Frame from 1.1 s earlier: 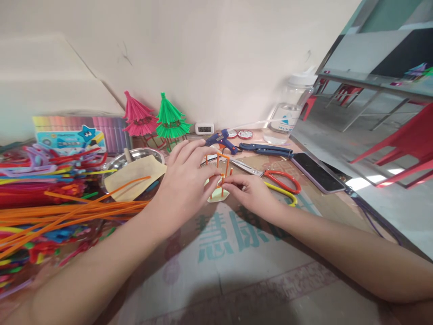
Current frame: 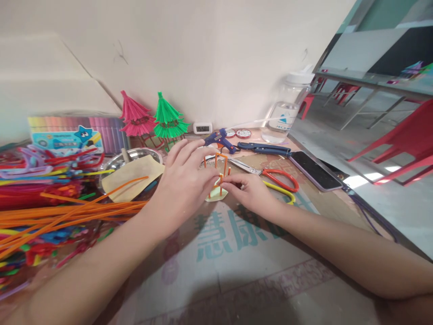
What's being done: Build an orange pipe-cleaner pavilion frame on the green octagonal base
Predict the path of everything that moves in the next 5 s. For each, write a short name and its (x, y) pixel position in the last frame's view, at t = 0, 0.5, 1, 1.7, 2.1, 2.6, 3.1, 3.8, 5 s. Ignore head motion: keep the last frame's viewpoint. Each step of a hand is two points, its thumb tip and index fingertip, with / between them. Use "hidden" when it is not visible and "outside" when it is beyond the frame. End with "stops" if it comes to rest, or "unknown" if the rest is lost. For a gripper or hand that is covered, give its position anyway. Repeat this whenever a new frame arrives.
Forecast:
orange pipe-cleaner length: (220, 183) (223, 183) (216, 186) (215, 186) (230, 182) (216, 186) stops
left hand: (216, 175)/(218, 176) (209, 186)/(211, 168) (210, 185)/(212, 174) (212, 183)/(212, 182) (211, 184)/(209, 180) (210, 177)/(212, 170) (216, 177)/(214, 179) (206, 183)/(206, 172) (207, 178)/(208, 173)
right hand: (221, 185)/(215, 186) (226, 183)/(222, 181) (218, 174)/(215, 174) (215, 176)/(212, 177) (231, 166)/(228, 168) (221, 186)/(216, 189) stops

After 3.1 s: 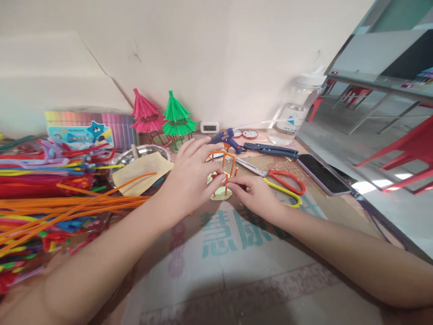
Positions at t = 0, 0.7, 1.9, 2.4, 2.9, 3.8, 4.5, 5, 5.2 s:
left hand: (224, 175)/(222, 177) (213, 181)/(214, 169) (215, 176)/(215, 171) (220, 174)/(229, 174) (220, 176)/(230, 171) (225, 173)/(223, 172) (187, 136)/(178, 144) (201, 191)/(195, 201) (197, 190)/(203, 186)
right hand: (227, 185)/(220, 187) (228, 185)/(222, 186) (227, 184)/(222, 187) (227, 184)/(221, 187) (227, 184)/(221, 188) (226, 185)/(221, 188) (235, 184)/(230, 187) (240, 188)/(241, 193) (246, 175)/(242, 179)

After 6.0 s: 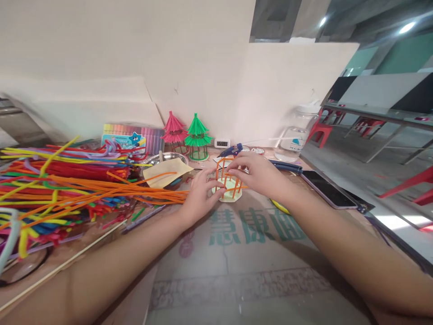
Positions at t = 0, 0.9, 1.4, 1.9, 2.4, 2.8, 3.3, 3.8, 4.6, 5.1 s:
orange pipe-cleaner length: (231, 190) (231, 189) (232, 189) (233, 189) (231, 190) (241, 189) (235, 191) (234, 191) (285, 157) (285, 139)
left hand: (223, 190)/(225, 188) (223, 191)/(224, 189) (223, 192)/(224, 191) (221, 192)/(223, 191) (218, 189)/(220, 184) (212, 179)/(207, 184) (213, 188)/(211, 182) (223, 194)/(222, 192) (215, 187)/(216, 188) (208, 186)/(209, 183)
right hand: (229, 171)/(225, 173) (229, 173)/(230, 176) (230, 172)/(228, 176) (246, 181)/(242, 183) (237, 190)/(232, 190) (253, 179)/(253, 182) (247, 191)/(245, 190) (247, 192)/(246, 193) (294, 164)/(289, 166) (291, 154)/(288, 155)

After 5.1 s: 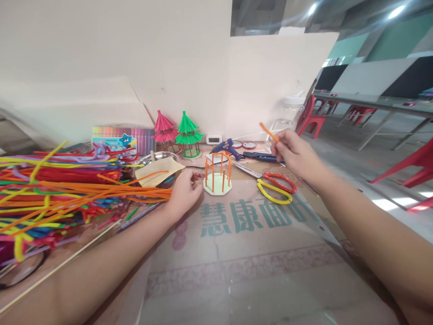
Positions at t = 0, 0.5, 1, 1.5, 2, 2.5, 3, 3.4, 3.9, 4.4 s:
orange pipe-cleaner length: (269, 133) (237, 147) (228, 150) (217, 155) (219, 160) (218, 162) (222, 159) (218, 168) stops
left hand: (200, 183)/(201, 180) (204, 143)/(208, 137) (207, 147)/(211, 149) (210, 157)/(215, 160) (205, 157)/(213, 158) (199, 162)/(207, 163) (196, 163)/(206, 167) (203, 162)/(205, 163) (209, 166)/(212, 167) (208, 169)/(212, 173)
right hand: (275, 146)/(272, 148) (265, 147)/(252, 145) (256, 149)/(241, 147) (226, 154)/(216, 156) (233, 158)/(229, 161) (234, 158)/(228, 161) (237, 157)/(229, 159) (231, 166)/(225, 167) (230, 169)/(223, 169) (230, 171)/(222, 169)

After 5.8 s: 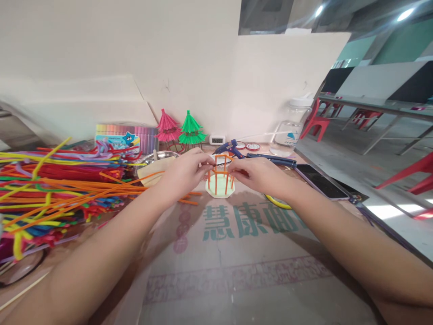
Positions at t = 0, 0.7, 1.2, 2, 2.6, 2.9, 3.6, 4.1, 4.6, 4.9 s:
orange pipe-cleaner length: (221, 172) (222, 172) (225, 168) (234, 162) (224, 137) (220, 135) (207, 116) (227, 163) (230, 167) (231, 167)
scissors with red and yellow handles: (273, 200) (273, 200) hidden hidden (266, 184) (265, 184) (263, 190) (257, 189) stops
left hand: (207, 166)/(214, 167) (210, 171)/(215, 173) (219, 168)/(225, 162) (241, 165)/(244, 154) (211, 140)/(204, 150) (208, 137)/(202, 146) (190, 122)/(191, 137) (228, 159)/(225, 168) stops
right hand: (234, 173)/(228, 174) (234, 174)/(231, 175) (232, 170)/(231, 169) (247, 150)/(243, 155) (267, 180)/(262, 170) (267, 187)/(262, 182) (263, 209)/(249, 193) (260, 200)/(234, 187) (270, 198)/(235, 183) (263, 203)/(235, 183)

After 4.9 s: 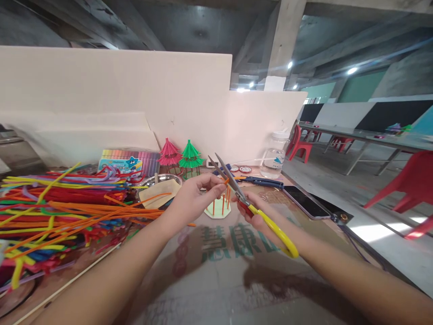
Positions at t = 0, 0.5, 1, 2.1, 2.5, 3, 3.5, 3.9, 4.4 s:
orange pipe-cleaner length: (228, 190) (234, 200) stops
short orange pipe-cleaner snippet: hidden (225, 183) (207, 166) (206, 180) (211, 184) (213, 191) (212, 189) (204, 178) (211, 189)
scissors with red and yellow handles: (250, 207) (250, 202) (259, 205) (261, 210) stops
blue hot glue gun: (225, 170) (225, 170) (225, 170) (234, 166) (248, 165) (246, 169) stops
left hand: (226, 185)/(223, 192) (224, 182)/(221, 188) (210, 171)/(206, 174) (200, 180)/(205, 181) (211, 196)/(213, 185) (213, 193)/(210, 190) (208, 188)/(211, 189) (202, 178)/(202, 178) (209, 191)/(206, 187)
right hand: (253, 219)/(232, 204) (240, 205)/(243, 197) (257, 209)/(257, 203) (235, 173)/(237, 172) (246, 171)/(248, 178) (243, 175)/(246, 181) (244, 176)/(246, 181) stops

